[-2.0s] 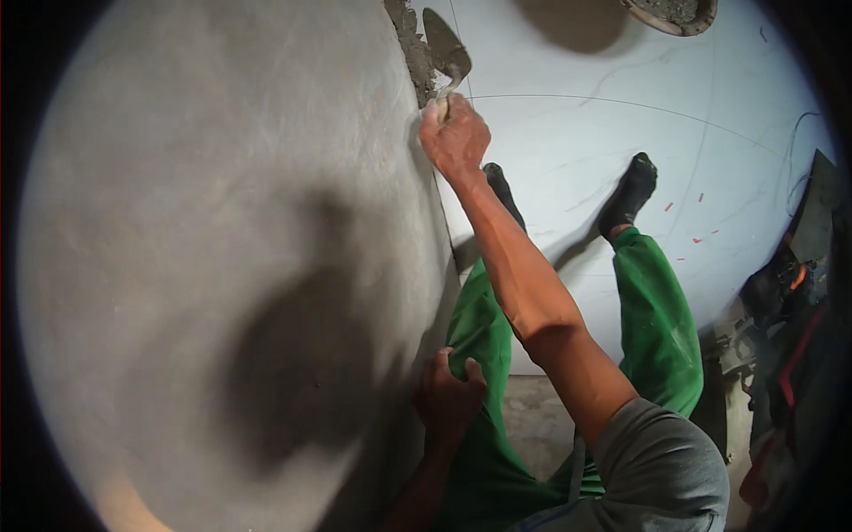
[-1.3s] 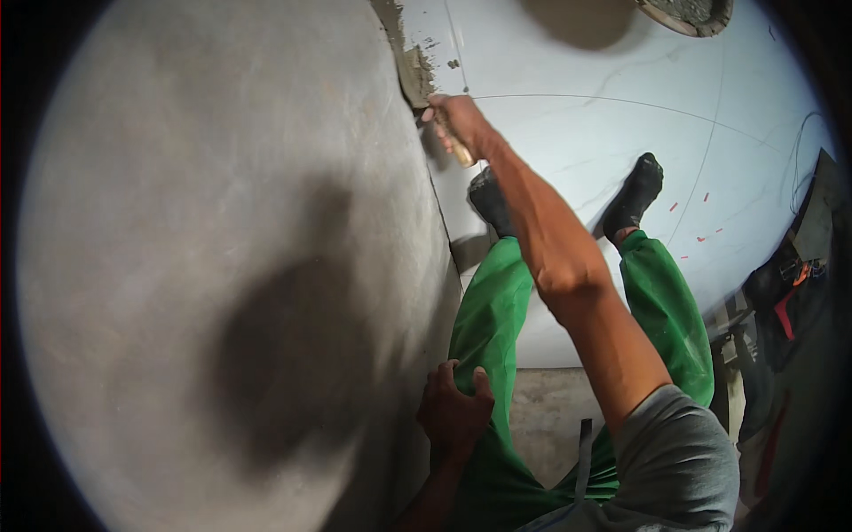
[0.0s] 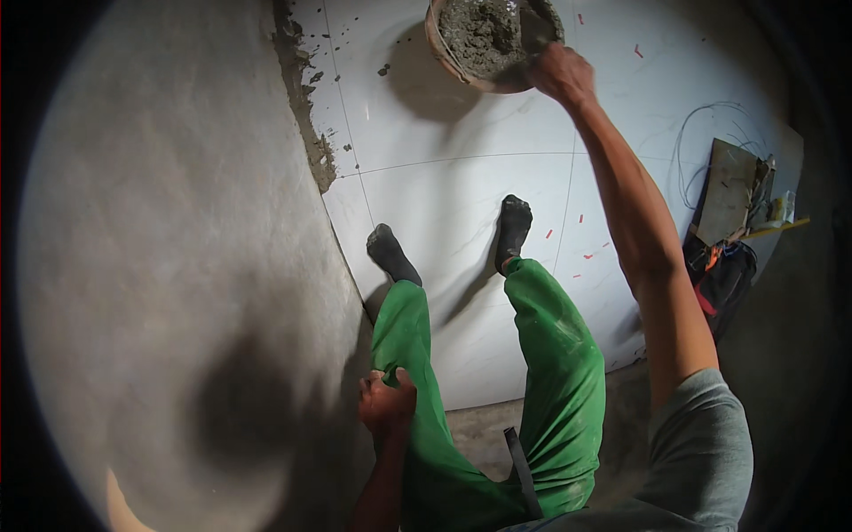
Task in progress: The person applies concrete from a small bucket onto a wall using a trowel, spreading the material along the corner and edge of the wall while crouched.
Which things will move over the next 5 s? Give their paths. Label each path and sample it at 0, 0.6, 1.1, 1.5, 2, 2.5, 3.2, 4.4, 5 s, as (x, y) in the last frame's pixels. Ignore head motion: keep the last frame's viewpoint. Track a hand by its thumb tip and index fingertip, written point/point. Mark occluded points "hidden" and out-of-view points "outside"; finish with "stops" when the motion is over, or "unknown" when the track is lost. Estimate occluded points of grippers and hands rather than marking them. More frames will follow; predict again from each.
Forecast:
pointed trowel with wooden handle: (520, 51) (505, 82) (366, 201) (363, 207) (336, 190) (333, 223) (499, 53) (358, 239) (330, 253)
left hand: (398, 375)/(379, 378) (432, 418)/(412, 410) (406, 406)/(392, 405) (402, 405)/(389, 407) (402, 406)/(388, 408) (405, 405)/(390, 407) (421, 402)/(407, 406) (416, 426)/(402, 421) (411, 430)/(399, 426)
right hand: (529, 62)/(537, 55) (503, 107)/(507, 107) (364, 218)/(372, 215) (372, 212)/(375, 222) (346, 184)/(342, 203) (343, 223)/(344, 243) (511, 50)/(525, 49) (360, 258)/(367, 256) (345, 244)/(342, 261)

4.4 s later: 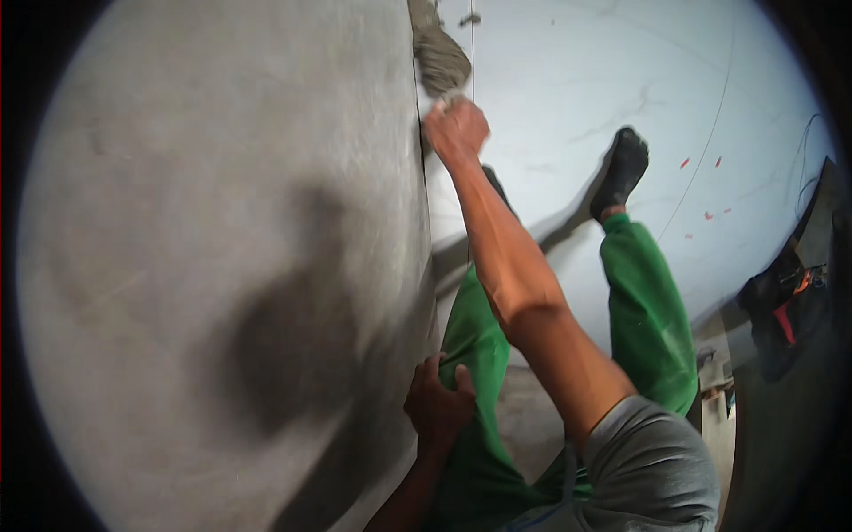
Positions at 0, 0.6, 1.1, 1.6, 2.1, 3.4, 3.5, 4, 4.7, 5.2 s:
pointed trowel with wooden handle: (446, 80) (402, 87) (388, 51) (402, 84) (409, 111) outside outside (495, 151) (417, 118) (389, 180)
left hand: (460, 370)/(441, 357) (452, 375)/(434, 364) (445, 375)/(427, 364) (444, 373)/(425, 363) (447, 365)/(429, 355) (503, 379)/(480, 364) (479, 375)/(459, 359) (462, 402)/(447, 392) (464, 396)/(449, 388) (459, 396)/(444, 388)
right hand: (442, 105)/(452, 108) (425, 80)/(416, 100) (412, 38)/(404, 59) (421, 80)/(420, 102) (441, 111)/(441, 139) outside outside/(614, 0) (473, 180)/(480, 182) (428, 127)/(421, 147) (410, 181)/(407, 203)

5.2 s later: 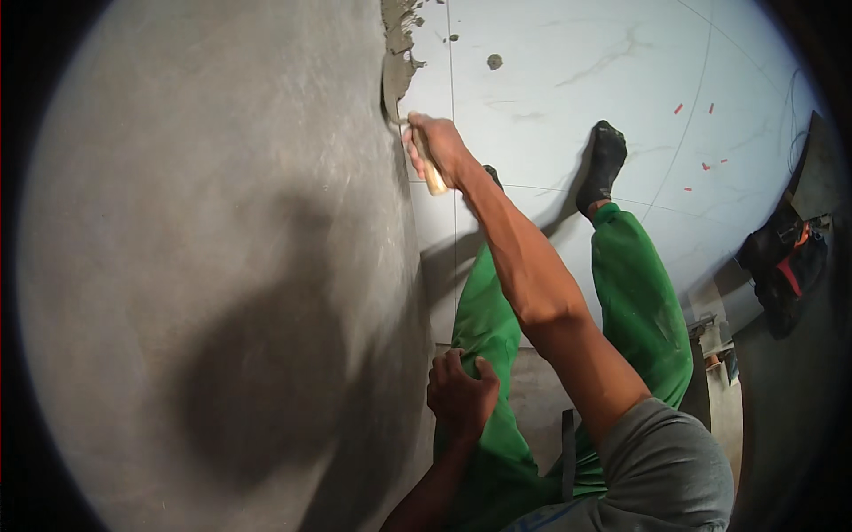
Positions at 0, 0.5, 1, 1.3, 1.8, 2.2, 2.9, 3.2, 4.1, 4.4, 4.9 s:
pointed trowel with wooden handle: (394, 113) (454, 94) (415, 64) (392, 97) (420, 12) (415, 115) (409, 139) (404, 96) (631, 100) (762, 75) (804, 270)
left hand: (479, 362)/(461, 353) (479, 359)/(459, 350) (483, 358)/(464, 351) (484, 351)/(465, 346) (486, 360)/(465, 352) (485, 359)/(464, 352) (483, 358)/(463, 354) (481, 358)/(461, 354) (479, 284)/(461, 280) outside unknown
right hand: (419, 114)/(414, 138) (464, 105)/(466, 129) (430, 67)/(428, 90) (414, 100)/(412, 126) (435, 17)/(444, 38) (427, 123)/(427, 143) (427, 135)/(424, 155) (419, 100)/(419, 125) (647, 130)/(645, 167) (778, 123)/(772, 135) (803, 289)/(800, 299)

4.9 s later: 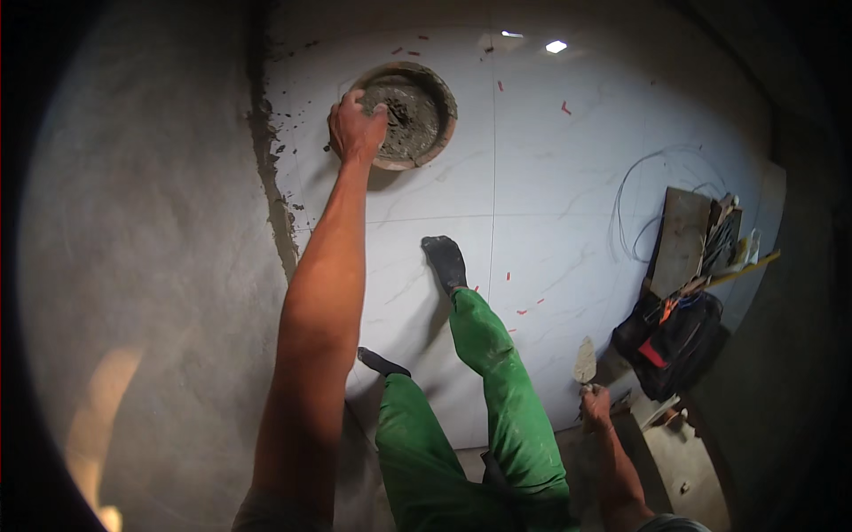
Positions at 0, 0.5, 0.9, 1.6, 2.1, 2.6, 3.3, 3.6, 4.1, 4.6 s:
pointed trowel with wooden handle: (586, 371) (575, 370) (589, 376) (452, 465) (406, 472) (351, 437) (335, 422) (345, 426) (372, 427) (387, 488)
small orange bucket of concrete: (399, 116) (395, 115) (385, 213) (390, 466) (406, 495) (412, 458) (404, 459) (412, 462) (407, 458) (401, 470)
left hand: (389, 109)/(348, 94) (401, 107)/(384, 111) (402, 238)/(404, 261) (387, 477)/(400, 469) (410, 520)/(415, 512) (414, 496)/(416, 488) (407, 496)/(406, 485) (410, 493)/(409, 482) (408, 492)/(405, 482) (409, 503)/(410, 492)
right hand: (585, 385)/(584, 393) (577, 387)/(578, 395) (591, 394)/(593, 403) (472, 479)/(489, 476) (426, 481)/(427, 479) (362, 442)/(362, 439) (339, 419)/(340, 419) (345, 419)/(343, 420) (378, 426)/(376, 424) (386, 491)/(382, 491)

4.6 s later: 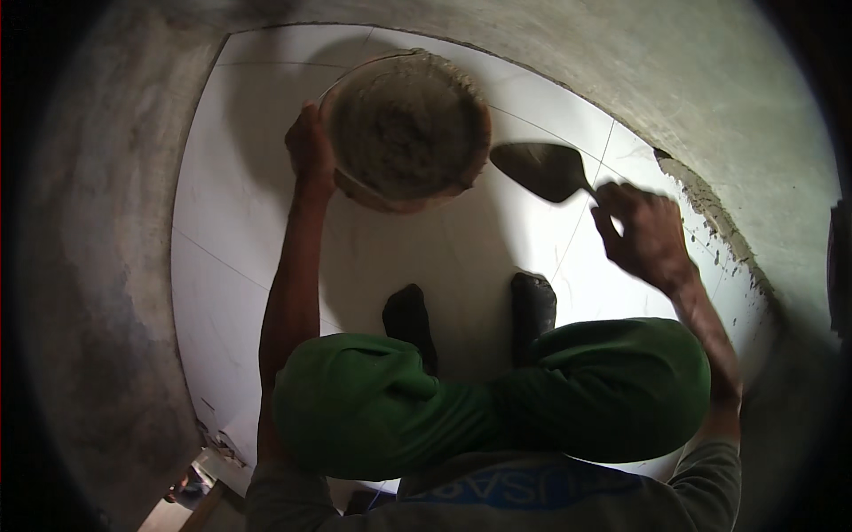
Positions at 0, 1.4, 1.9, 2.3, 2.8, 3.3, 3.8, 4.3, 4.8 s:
pointed trowel with wooden handle: (564, 178) (645, 169) (667, 164) (657, 153) (687, 172) (630, 113) (476, 150) (522, 130) (598, 129)
small orange bucket of concrete: (405, 130) (366, 152) (361, 149) (361, 146) (361, 146) (401, 134) (434, 142) (376, 160) (358, 168)
left hand: (311, 99)/(334, 116) (309, 158)/(306, 158) (299, 157)/(298, 157) (298, 154)/(299, 155) (293, 155)/(301, 156) (311, 136)/(316, 136) (342, 120)/(360, 132) (290, 167)/(299, 169) (287, 174)/(297, 176)
right hand: (607, 207)/(609, 199) (673, 203)/(669, 213) (680, 197)/(682, 188) (667, 179)/(670, 172) (699, 206)/(701, 192) (651, 161)/(651, 150) (488, 146)/(501, 156) (558, 125)/(557, 146) (612, 166)/(613, 155)

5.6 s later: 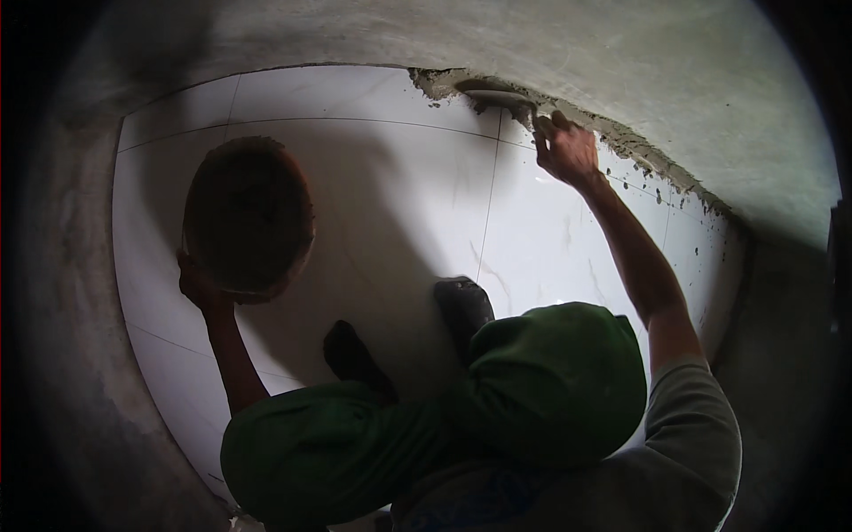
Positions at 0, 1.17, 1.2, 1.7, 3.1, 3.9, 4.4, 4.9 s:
pointed trowel with wooden handle: (519, 101) (575, 121) (584, 123) (613, 129) (226, 194) (406, 84) (448, 75) (324, 103)
small orange bucket of concrete: (249, 219) (239, 224) (239, 222) (232, 222) (266, 216) (225, 272) (227, 267) (223, 252)
left hand: (187, 248)/(196, 250) (178, 256)/(192, 252) (176, 256)/(192, 250) (193, 255)/(176, 249) (204, 252)/(214, 250) (167, 304)/(191, 308) (170, 301)/(192, 301) (163, 288)/(167, 285)
right hand: (539, 127)/(539, 120) (578, 150)/(576, 139) (594, 156)/(592, 146) (625, 158)/(623, 145) (244, 194)/(279, 197) (437, 110)/(439, 101) (473, 99)/(473, 89) (370, 134)/(371, 127)

